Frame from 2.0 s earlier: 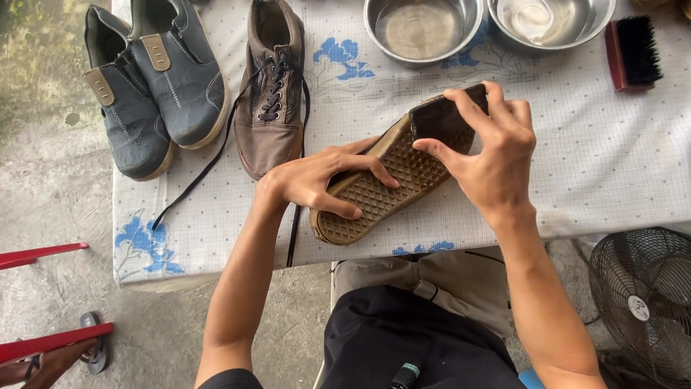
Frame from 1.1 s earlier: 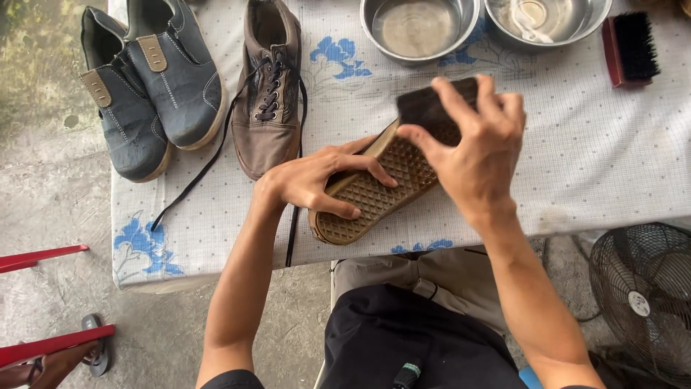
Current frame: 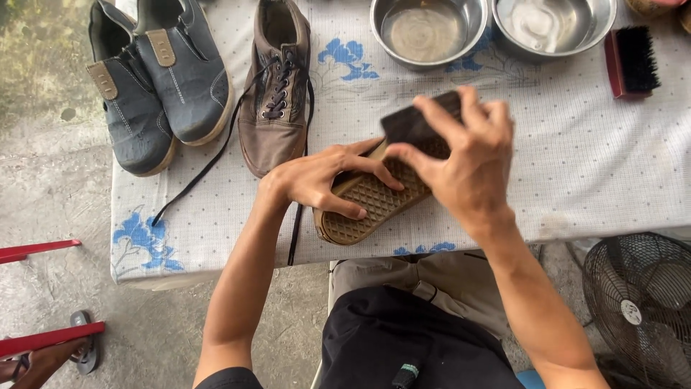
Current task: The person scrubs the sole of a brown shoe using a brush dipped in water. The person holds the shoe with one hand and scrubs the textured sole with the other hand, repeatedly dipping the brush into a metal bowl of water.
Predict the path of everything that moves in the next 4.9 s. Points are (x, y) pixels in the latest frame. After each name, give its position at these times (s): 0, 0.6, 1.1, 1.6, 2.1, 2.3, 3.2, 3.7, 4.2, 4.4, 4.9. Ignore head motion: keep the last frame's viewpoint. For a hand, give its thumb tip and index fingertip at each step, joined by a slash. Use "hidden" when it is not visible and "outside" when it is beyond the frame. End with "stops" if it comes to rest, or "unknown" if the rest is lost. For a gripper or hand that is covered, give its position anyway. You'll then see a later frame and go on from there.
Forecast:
black scrubbing brush: (422, 120) (427, 117) (460, 101) (428, 122) (471, 94) (448, 125) (493, 121) (474, 135) (442, 127) (462, 95) (447, 102)
right hand: (390, 145)/(427, 92) (397, 143)/(433, 93) (423, 129)/(461, 82) (403, 150)/(431, 99) (435, 121)/(467, 81) (427, 154)/(452, 100) (472, 165)/(482, 113) (456, 172)/(462, 119) (432, 161)/(433, 107) (444, 131)/(449, 79) (432, 141)/(441, 89)

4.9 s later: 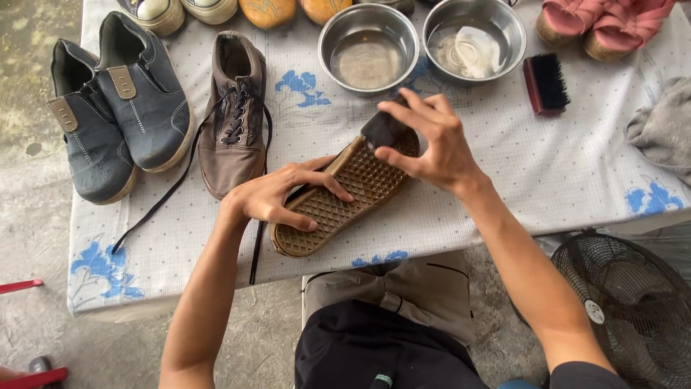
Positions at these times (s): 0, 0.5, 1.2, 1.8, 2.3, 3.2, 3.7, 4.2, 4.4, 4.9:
brown shoe with tan waffle sole: (347, 191) (346, 188) (343, 185) (342, 181) (342, 178) (340, 173) stops
black scrubbing brush: (387, 123) (403, 140) (419, 122) (414, 123) (402, 139) (390, 158) (414, 127) (402, 153) (414, 118) (387, 136)
left hand: (312, 230)/(349, 200) (315, 226)/(349, 197) (307, 208)/(328, 179) (337, 219)/(317, 174) (335, 210)/(315, 171) (332, 203)/(311, 166) stops
right hand: (376, 158)/(381, 112) (402, 171)/(400, 119) (410, 157)/(411, 111) (400, 159)/(404, 116) (400, 175)/(393, 130) (384, 189)/(383, 140) (392, 163)/(404, 119) (398, 187)/(396, 137) (402, 158)/(402, 111) (386, 169)/(376, 127)

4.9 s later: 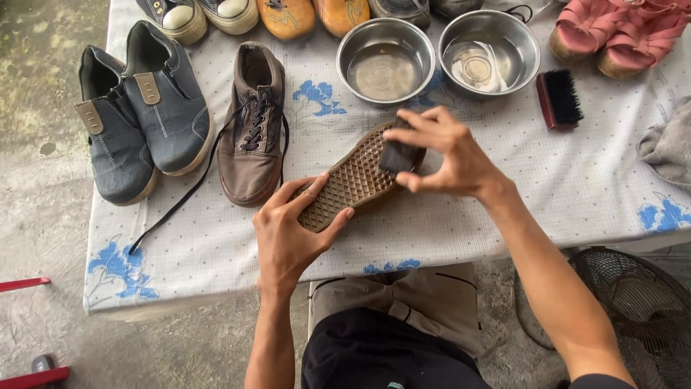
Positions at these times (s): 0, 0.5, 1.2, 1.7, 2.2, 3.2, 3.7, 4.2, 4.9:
brown shoe with tan waffle sole: (356, 180) (361, 192) (361, 186) (358, 193) stops
black scrubbing brush: (402, 147) (401, 132) (397, 126) (403, 143) (397, 167) (404, 164) (414, 165) (427, 153) (424, 158)
left hand: (349, 212)/(329, 174) (360, 223)/(337, 185) (361, 223)/(338, 188) (336, 226)/(333, 198) (335, 215)/(335, 182) stops
right hand: (400, 179)/(391, 138) (384, 167)/(397, 123) (378, 166)/(390, 117) (392, 180)/(396, 133) (388, 197)/(391, 147) (392, 197)/(403, 150) (396, 195)/(409, 148) (410, 186)/(424, 145) (402, 195)/(418, 150)

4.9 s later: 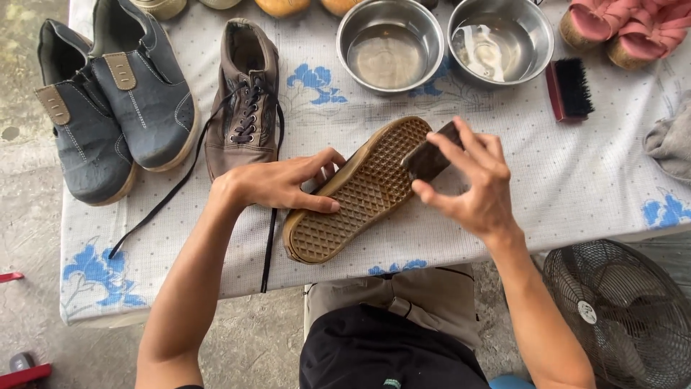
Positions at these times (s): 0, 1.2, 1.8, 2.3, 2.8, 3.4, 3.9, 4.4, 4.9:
black scrubbing brush: (433, 152) (434, 150) (417, 154) (419, 150) (430, 138) (433, 149) (414, 163) (430, 158) (434, 155)
left hand: (339, 215)/(341, 177) (333, 207)/(340, 176) (334, 205)/(359, 150) stops
right hand: (410, 192)/(426, 143) (422, 189)/(432, 138) (411, 199)/(413, 144) (409, 182)/(417, 131) (414, 178)/(425, 129) (421, 185)/(431, 136) (407, 203)/(413, 149) (417, 194)/(427, 140) (423, 197)/(431, 144)

